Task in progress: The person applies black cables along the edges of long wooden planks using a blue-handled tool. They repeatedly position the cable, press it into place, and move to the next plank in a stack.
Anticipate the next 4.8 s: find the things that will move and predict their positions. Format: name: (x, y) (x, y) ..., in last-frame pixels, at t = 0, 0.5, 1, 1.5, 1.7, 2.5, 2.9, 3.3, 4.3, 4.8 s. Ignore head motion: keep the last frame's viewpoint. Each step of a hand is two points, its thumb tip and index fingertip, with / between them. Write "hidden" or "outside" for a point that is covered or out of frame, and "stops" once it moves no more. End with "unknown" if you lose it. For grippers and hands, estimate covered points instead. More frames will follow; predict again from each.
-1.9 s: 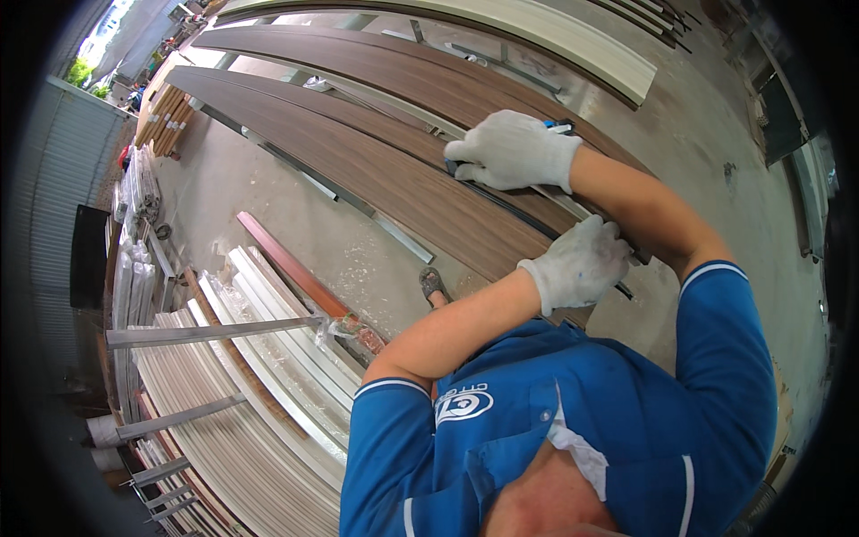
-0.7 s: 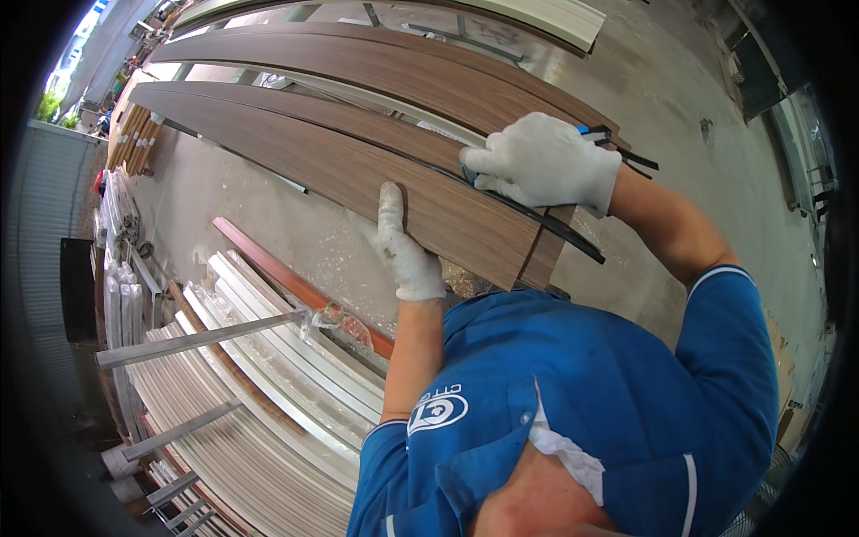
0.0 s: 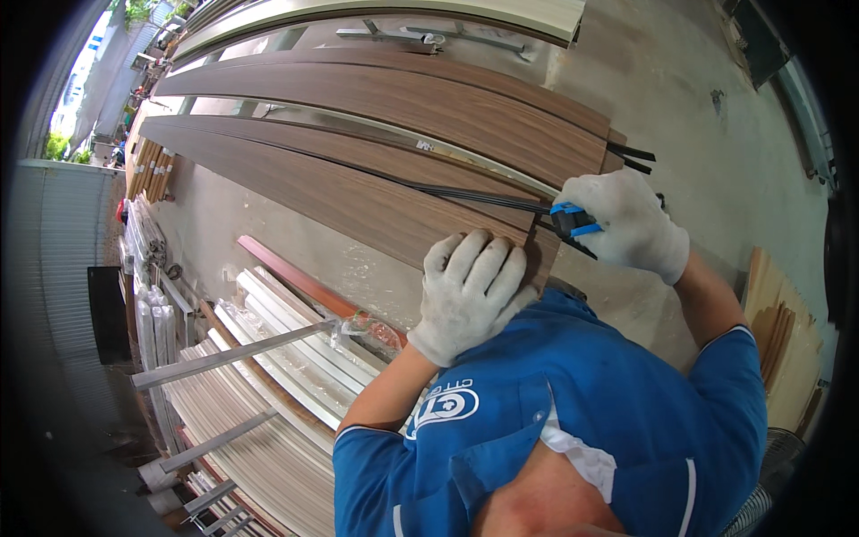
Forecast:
blue utility knife: (574, 220) (584, 249) (568, 270) (453, 153) (413, 148) (434, 181) (524, 173) (570, 195) (583, 210) (541, 139)
black rubber seal strip: (470, 196) (481, 212) (455, 203) (446, 197) (446, 197) (469, 209) (470, 211) (469, 205) (473, 209) (485, 215)
left hand: (533, 300)/(519, 251) (509, 283)/(515, 245) (526, 276)/(548, 237) (531, 280)/(541, 253) (532, 281)/(540, 252) (524, 283)/(537, 254) (523, 285)/(538, 254) (523, 280)/(542, 253) (544, 279)/(526, 247) (522, 287)/(504, 250)
right hand: (574, 224)/(568, 212) (576, 260)/(582, 245) (559, 282)/(564, 266) (445, 167)/(447, 147) (416, 157)/(416, 144) (449, 186)/(448, 170) (495, 197)/(493, 185) (532, 216)/(527, 195) (545, 218)/(537, 202) (452, 185)/(460, 176)

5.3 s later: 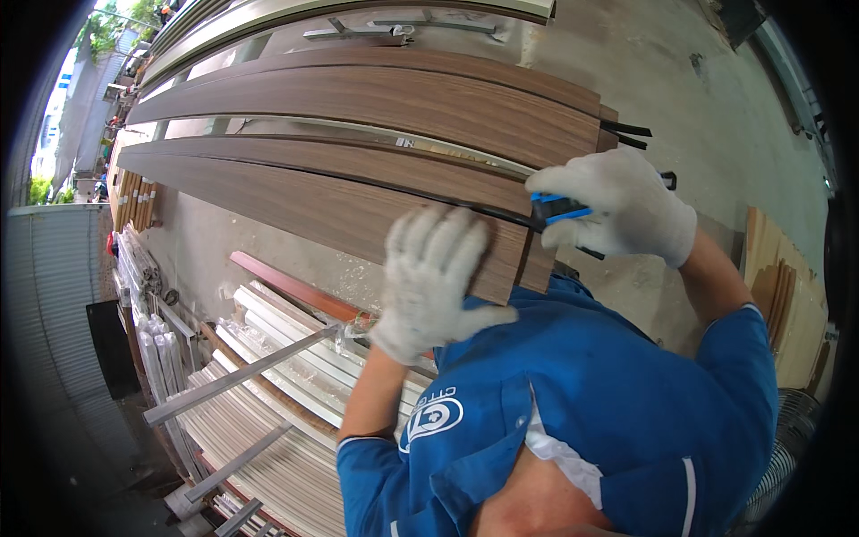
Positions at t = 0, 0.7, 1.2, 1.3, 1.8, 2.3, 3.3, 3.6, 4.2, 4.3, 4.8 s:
blue utility knife: (561, 208) (585, 226) (582, 235) (581, 234) (575, 241) (565, 266) (406, 99) (563, 136) (300, 170) (210, 232) (196, 284)
black rubber seal strip: (483, 209) (496, 216) (507, 224) (511, 225) (524, 233) (422, 200) (452, 194) (498, 211) (399, 219) stops
left hand: (514, 315)/(483, 223) (459, 304)/(468, 200) (473, 298)/(495, 210) (486, 301)/(507, 212) (496, 305)/(526, 218) (502, 307)/(538, 228) (457, 287)/(411, 223) (452, 285)/(407, 227) (374, 271)/(325, 203) (308, 279)/(276, 219) (206, 299)/(202, 294)
right hand: (554, 225)/(554, 195) (573, 249)/(585, 231) (561, 260)/(575, 238) (561, 258)/(575, 236) (561, 256)/(574, 241) (559, 276)/(568, 260) (336, 171)/(343, 156) (467, 194)/(473, 181) (317, 209)/(285, 159) (216, 247)/(194, 211) (188, 280)/(184, 276)

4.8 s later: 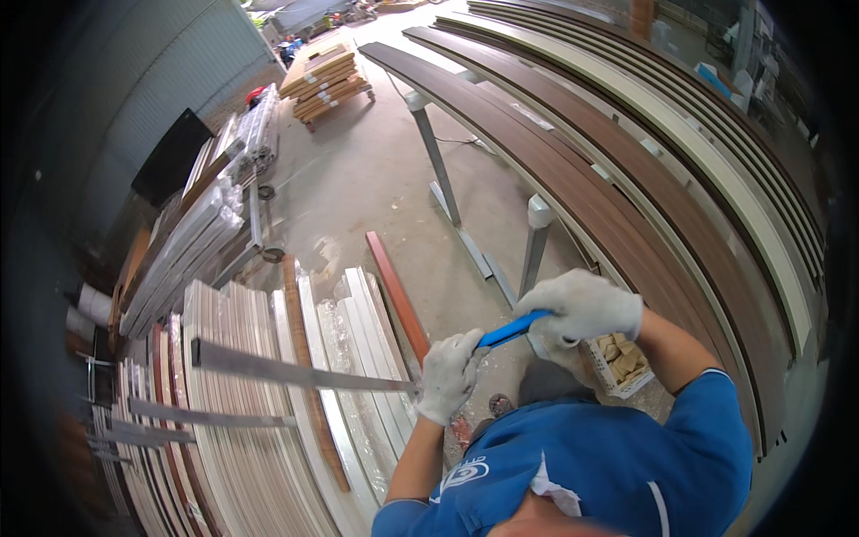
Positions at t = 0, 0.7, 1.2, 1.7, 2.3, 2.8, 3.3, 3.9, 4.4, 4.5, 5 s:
blue utility knife: (513, 329) (424, 159) (367, 112) (363, 75) (412, 50) (410, 57) (395, 50) (377, 38) (361, 27) (364, 28) (362, 35)
black rubber seal strip: (604, 195) (604, 195) (604, 195) (604, 195) (604, 195) (405, 69) (393, 60) stops
left hand: (488, 348)/(482, 334) (407, 165)/(412, 170) (354, 121)/(358, 125) (355, 80)/(362, 82) (363, 57)/(369, 68) (377, 51)/(381, 56) (378, 55)/(373, 64) (370, 65)/(374, 65) (358, 35)/(363, 36) stops
right hand: (537, 330)/(522, 311) (528, 126)/(528, 126) (409, 61)/(412, 57) (369, 51)/(374, 49) (410, 50)/(415, 49) (408, 59)/(410, 56) (393, 51)/(396, 50) (371, 38)/(374, 37) (358, 21)/(364, 17) (362, 22)/(367, 18) (355, 39)/(366, 34)

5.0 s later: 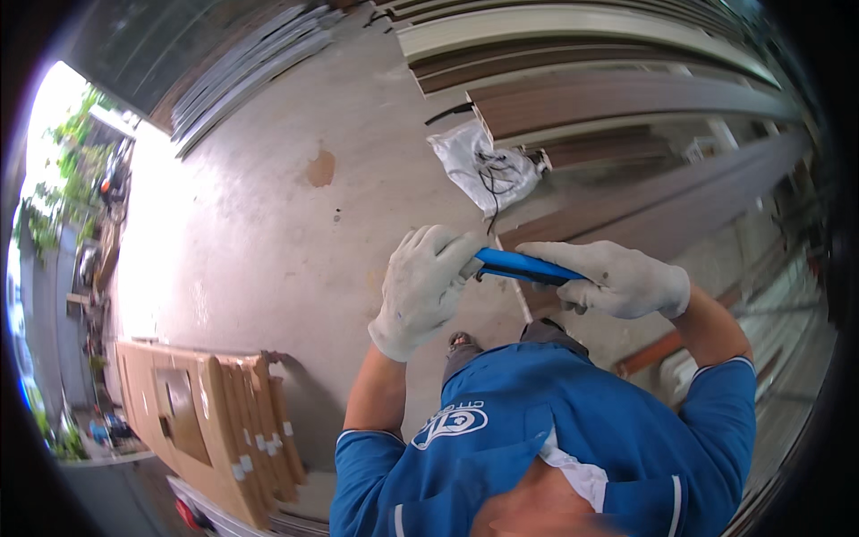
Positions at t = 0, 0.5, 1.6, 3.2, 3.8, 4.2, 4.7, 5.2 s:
blue utility knife: (523, 267) (513, 340) (591, 369) (694, 193) (707, 204) (710, 217) (758, 222) (773, 185)
long brown wood-grain plank: (698, 195) (698, 195) (698, 195) (716, 146) (713, 153) (712, 165) (682, 182) (761, 134)
black rubber seal strip: (493, 222) (493, 222) (414, 305) (518, 246) (444, 242) (448, 261) (439, 254) hidden
left hand: (474, 263)/(483, 242) (471, 272)/(481, 250) (345, 275)/(372, 274) (445, 214)/(438, 202) (447, 258)/(430, 248) (444, 276)/(413, 260) (442, 229)/(407, 222) (489, 189)/(448, 188)
right hand: (568, 300)/(523, 248) (519, 370)/(525, 355) (589, 381)/(593, 380) (683, 176)/(688, 181) (695, 190)/(688, 194) (698, 202)/(689, 206) (753, 206)/(748, 209) (774, 168)/(768, 169)

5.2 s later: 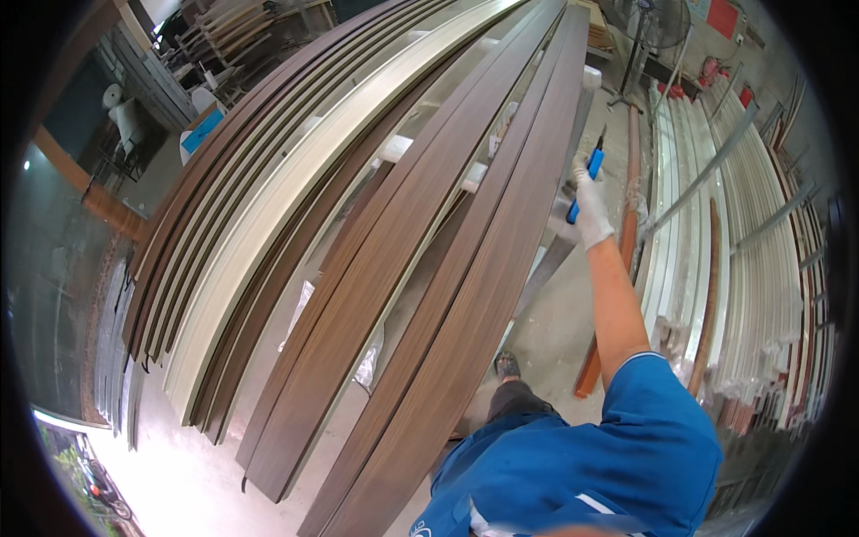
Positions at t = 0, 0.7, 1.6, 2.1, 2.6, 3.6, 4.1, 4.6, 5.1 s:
blue utility knife: (589, 175) (580, 163) (566, 153) (572, 146) (561, 156) (510, 117) (584, 129) (562, 132) (574, 158)
long brown wood-grain plank: (503, 235) (535, 156) (550, 161) (542, 137) (508, 128) (417, 135) (415, 121) stops
long brown wood-grain plank: hidden hidden hidden hidden hidden (487, 228) (488, 217) (494, 203) (503, 237)
black rubber seal strip: hidden hidden (392, 466) hidden hidden hidden hidden (404, 464) (370, 398)
left hand: (307, 486)/(291, 485) (322, 474)/(304, 478) (334, 445)/(314, 446) (311, 433)/(297, 433) (292, 430)/(282, 431) (272, 453)/(268, 452) (307, 515)/(299, 513) (292, 512)/(283, 515) outside
right hand: (577, 154)/(570, 156) (565, 145)/(560, 149) (553, 138)/(551, 147) (563, 124)/(561, 141) (549, 132)/(538, 145) (488, 105)/(495, 121) (567, 111)/(566, 118) (550, 113)/(547, 112) (560, 137)/(559, 138)

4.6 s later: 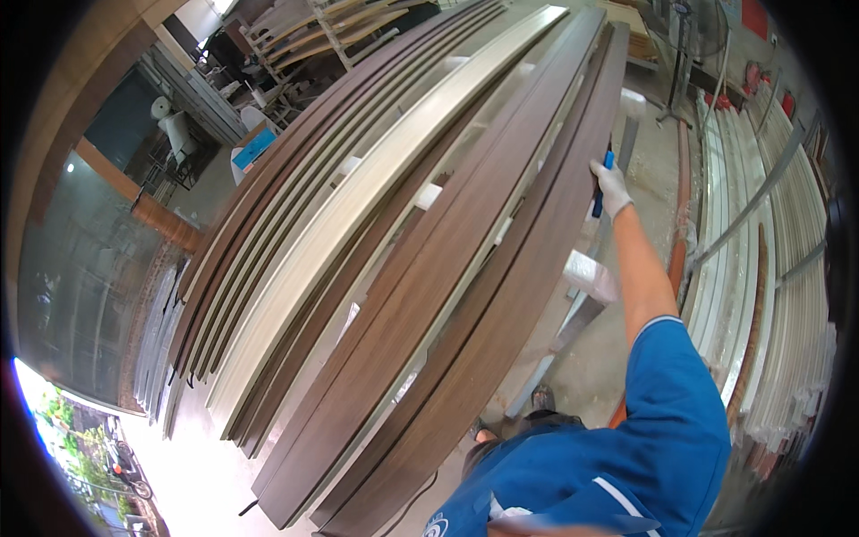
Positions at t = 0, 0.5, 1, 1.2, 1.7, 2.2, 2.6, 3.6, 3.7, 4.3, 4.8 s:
blue utility knife: (604, 175) (615, 206) (624, 205) (621, 198) (629, 216) (618, 202) (567, 197) (559, 133) (563, 136) (640, 185) (601, 239)
long brown wood-grain plank: (530, 255) (541, 290) (549, 333) (556, 297) (566, 280) (541, 256) (495, 241) (474, 240) (475, 235) (433, 257) (433, 257)
black rubber seal strip: (423, 491) (402, 426) (414, 460) (414, 449) (398, 439) hidden hidden (365, 484) (368, 489) (374, 485) (407, 502)
left hand: (311, 521)/(303, 523) outside outside (299, 535)/outside (277, 514)/(274, 521) (262, 507)/(262, 514) (254, 509)/(255, 516) (238, 511)/(248, 512) (238, 511)/(249, 510) outside/(305, 533) outside
right hand: (590, 154)/(588, 152) (600, 183)/(600, 183) (608, 182)/(607, 189) (606, 178)/(603, 181) (606, 207)/(599, 206) (599, 184)/(588, 186) (551, 173)/(548, 170) (539, 134)/(549, 143) (545, 135)/(554, 140) (627, 161)/(623, 158) (598, 206)/(584, 201)

